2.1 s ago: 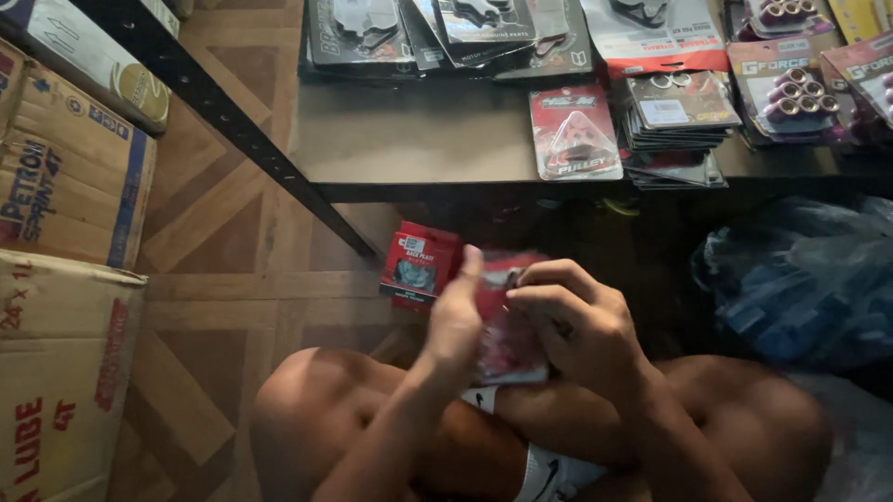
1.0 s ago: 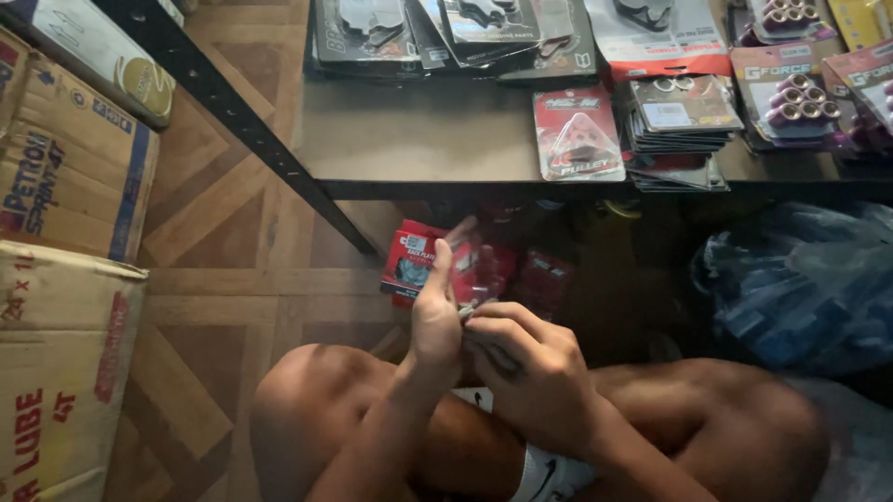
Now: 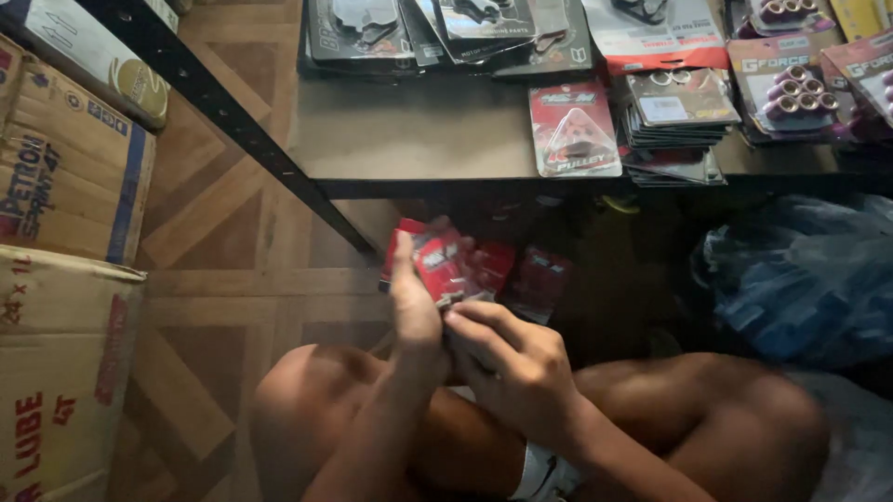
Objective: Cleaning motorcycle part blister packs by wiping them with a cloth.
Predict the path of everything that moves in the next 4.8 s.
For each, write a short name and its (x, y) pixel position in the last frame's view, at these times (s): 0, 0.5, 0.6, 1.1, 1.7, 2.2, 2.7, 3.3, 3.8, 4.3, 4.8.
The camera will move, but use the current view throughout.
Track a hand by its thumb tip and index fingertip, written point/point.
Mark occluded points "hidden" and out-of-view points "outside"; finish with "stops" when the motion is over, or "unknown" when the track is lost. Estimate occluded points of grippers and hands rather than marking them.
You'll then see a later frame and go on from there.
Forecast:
grey-green cloth: (460, 335) (499, 310) (508, 313) (496, 319) (510, 311) (506, 315) (490, 342) (494, 311) (493, 327) (482, 312) (501, 309)
red pulley slider blister pack: (446, 276) (415, 269) (420, 272) (420, 273) (471, 288) (468, 294) (486, 285) (459, 284) (474, 283) (467, 281) (462, 284)
left hand: (399, 234)/(449, 234) (332, 239)/(392, 206) (335, 242)/(394, 207) (336, 251)/(389, 207) (400, 254)/(469, 225) (397, 256)/(461, 232) (430, 252)/(494, 238) (408, 268)/(465, 237) (423, 259)/(479, 239) (424, 248)/(476, 249) (408, 256)/(470, 229)
right hand: (459, 349)/(454, 317) (489, 341)/(480, 313) (495, 336)/(487, 299) (488, 347)/(482, 311) (492, 316)/(481, 284) (480, 375)/(482, 306) (472, 334)/(472, 314) (476, 313)/(487, 285) (479, 318)/(480, 294) (469, 321)/(473, 290) (485, 306)/(509, 301)

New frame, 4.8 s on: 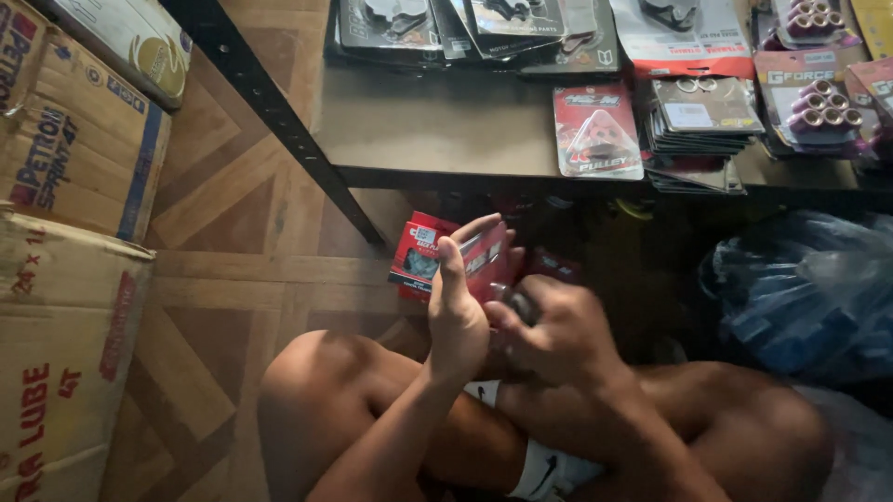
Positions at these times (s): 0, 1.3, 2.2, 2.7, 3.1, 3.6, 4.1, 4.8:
grey-green cloth: (519, 304) (516, 307) (617, 263) (532, 298) (530, 303) (541, 303) (561, 302) (557, 319)
red pulley slider blister pack: (486, 276) (504, 261) (556, 295) (552, 275) (538, 263) (541, 263) (557, 263) (548, 259)
left hand: (435, 244)/(495, 221) (446, 243)/(509, 250) (498, 255)/(567, 274) (492, 254)/(544, 270) (481, 251)/(536, 256) (501, 261)/(537, 257) (516, 269)/(547, 265) (516, 258)/(541, 257)
right hand: (504, 301)/(527, 297) (501, 340)/(495, 274) (646, 249)/(644, 226) (522, 304)/(540, 270) (506, 326)/(541, 285) (526, 309)/(548, 305) (551, 304)/(583, 273) (570, 294)/(572, 288)

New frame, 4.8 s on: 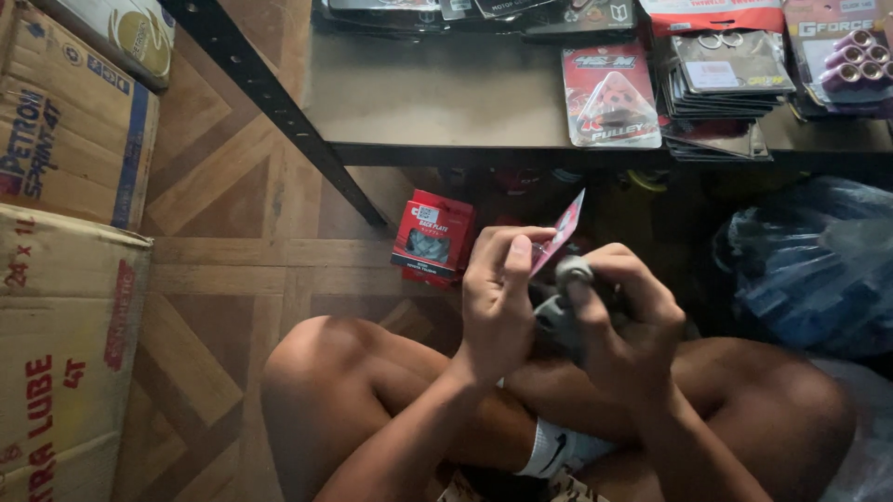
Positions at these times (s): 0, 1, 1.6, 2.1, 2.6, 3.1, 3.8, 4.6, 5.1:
grey-green cloth: (567, 304) (505, 306) hidden hidden hidden hidden hidden hidden hidden
red pulley slider blister pack: (557, 240) (483, 226) (581, 248) (560, 257) (560, 257) hidden hidden hidden hidden
red pulley slider blister pack: (610, 96) (610, 96) (610, 96) (610, 96) (610, 96) (610, 96) (610, 96) (610, 96) (663, 60)
left hand: (522, 240)/(549, 238) (463, 219)/(497, 223) (485, 227)/(520, 217) (467, 214)/(514, 222) (472, 213)/(517, 225) (475, 213)/(520, 225) (481, 214)/(521, 226) (535, 210)/(535, 209) (674, 101)/(669, 41)
right hand: (581, 277)/(583, 271) (506, 309)/(505, 267) (586, 255)/(592, 240) (594, 269)/(617, 267) (575, 281)/(584, 266) (545, 276)/(558, 238) (539, 278)/(558, 239) (537, 269)/(568, 236) (568, 299)/(591, 270)

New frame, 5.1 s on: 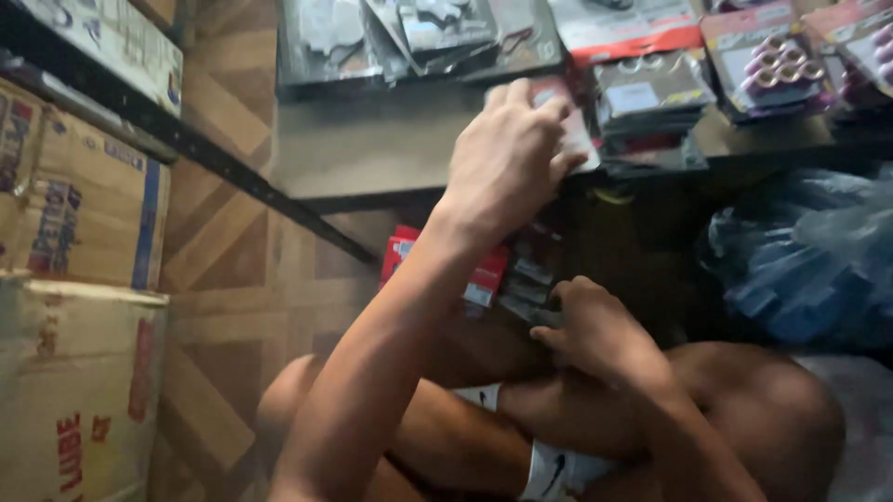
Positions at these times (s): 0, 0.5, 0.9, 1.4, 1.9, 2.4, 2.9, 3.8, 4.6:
grey-green cloth: hidden (563, 283) (579, 251) (594, 242) (639, 216) (601, 283) (602, 265) (572, 313) (539, 315)
red pulley slider blister pack: (567, 123) (542, 253) (517, 249) (534, 268) (524, 264) (546, 266) (539, 278) (534, 307) (497, 298)
left hand: (581, 156)/(564, 109) (490, 249)/(545, 225) (475, 237)/(518, 226) (482, 249)/(536, 245) (470, 246)/(516, 245) (490, 271)/(549, 247) (542, 281)/(536, 250) (487, 250)/(559, 251) (477, 237)/(534, 242)
right hand: (538, 339)/(561, 308) (578, 308)/(586, 269) (581, 261)/(575, 218) (599, 260)/(606, 215) (643, 255)/(635, 243) (567, 283)/(579, 270) (588, 271)/(614, 239) (568, 268)/(576, 255) (550, 305)/(537, 286)

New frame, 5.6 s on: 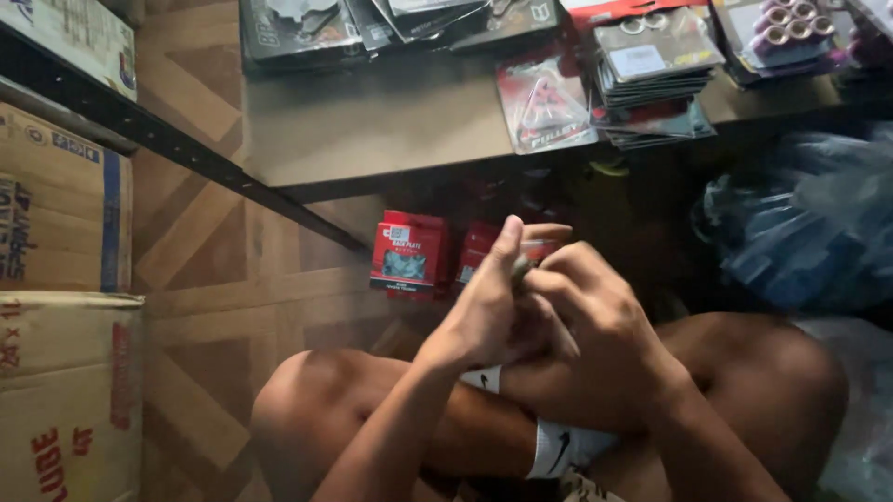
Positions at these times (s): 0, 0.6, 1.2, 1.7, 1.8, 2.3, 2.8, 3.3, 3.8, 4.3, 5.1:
grey-green cloth: (530, 293) (472, 317) (450, 387) (536, 310) (561, 289) (630, 270) (620, 246) (607, 216) (515, 229) (546, 212) (575, 210)
red pulley slider blister pack: (530, 286) (446, 224) (432, 229) (430, 227) (408, 217) (554, 244) (538, 287) (538, 287) (538, 287) hidden hidden
red pulley slider blister pack: (546, 102) (546, 102) (546, 102) (546, 102) (546, 102) (546, 102) (546, 102) (546, 102) (468, 165) (497, 205) (530, 249)
left hand: (508, 217)/(568, 231) (388, 187)/(430, 142) (346, 216)/(399, 154) (360, 181)/(412, 150) (340, 174)/(389, 133) (504, 211)/(505, 181) (489, 213)/(500, 195) (471, 200)/(486, 195) (414, 182)/(452, 174) (438, 181)/(511, 176) (465, 199)/(553, 224)
right hand: (532, 307)/(531, 271) (494, 342)/(482, 322) (497, 352)/(495, 348) (544, 290)/(533, 269) (573, 265)/(564, 255) (592, 241)/(589, 208) (647, 260)/(660, 250) (568, 219)/(573, 174) (491, 214)/(475, 165) (556, 193)/(579, 139) (566, 181)/(558, 163)

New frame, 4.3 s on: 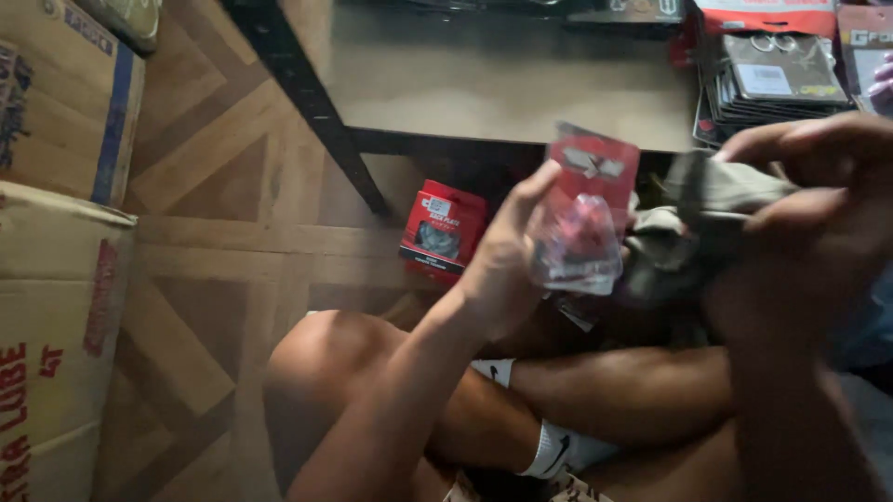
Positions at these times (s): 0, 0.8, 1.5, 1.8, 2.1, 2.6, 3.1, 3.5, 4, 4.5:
grey-green cloth: (691, 230) (675, 234) (653, 309) (588, 292) (606, 334) (662, 257) (679, 242) (602, 225) (604, 367) (679, 248)
red pulley slider blister pack: (583, 209) (600, 262) (606, 243) (568, 224) (528, 201) (517, 200) (543, 215) (549, 220) (616, 264) (524, 232)
left hand: (542, 170)/(611, 183) (559, 195)/(632, 242) (568, 202)/(620, 222) (558, 192)/(599, 233) (487, 165)/(568, 154) (450, 164)/(553, 147) (481, 183)/(577, 163) (510, 214)/(585, 226) (581, 241)/(579, 214) (518, 186)/(527, 130)
right hand: (733, 213)/(744, 161) (671, 201)/(674, 181) (676, 221)/(684, 202) (577, 320)/(572, 290) (574, 364)/(599, 327) (661, 238)/(681, 226) (704, 230)/(720, 212) (571, 268)/(589, 213) (675, 262)/(630, 251) (782, 203)/(721, 186)

